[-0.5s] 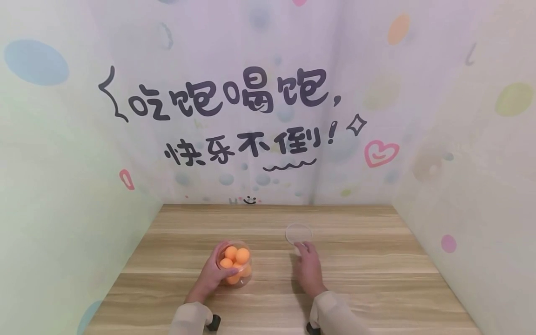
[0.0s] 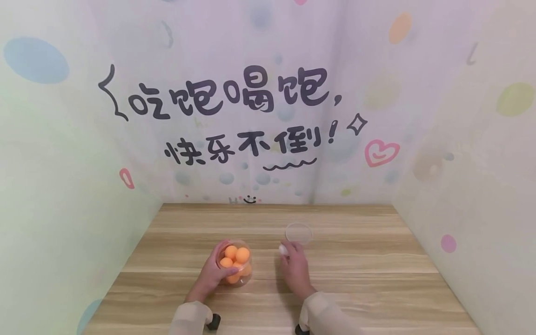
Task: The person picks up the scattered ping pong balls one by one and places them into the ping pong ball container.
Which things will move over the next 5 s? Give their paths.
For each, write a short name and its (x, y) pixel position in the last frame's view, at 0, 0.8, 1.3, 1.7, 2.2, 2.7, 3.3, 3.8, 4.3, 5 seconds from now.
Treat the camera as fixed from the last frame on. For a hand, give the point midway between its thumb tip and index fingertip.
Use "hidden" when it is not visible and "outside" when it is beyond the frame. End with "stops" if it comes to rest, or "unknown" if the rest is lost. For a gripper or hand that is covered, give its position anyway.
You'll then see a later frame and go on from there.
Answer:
white ping pong ball: (284, 250) (260, 248) (256, 248) (252, 245) (247, 246) (238, 254) stops
right hand: (281, 248) (258, 246) (254, 246) (250, 241) (245, 243) (243, 250) (244, 252) (245, 253) (247, 255) (265, 256)

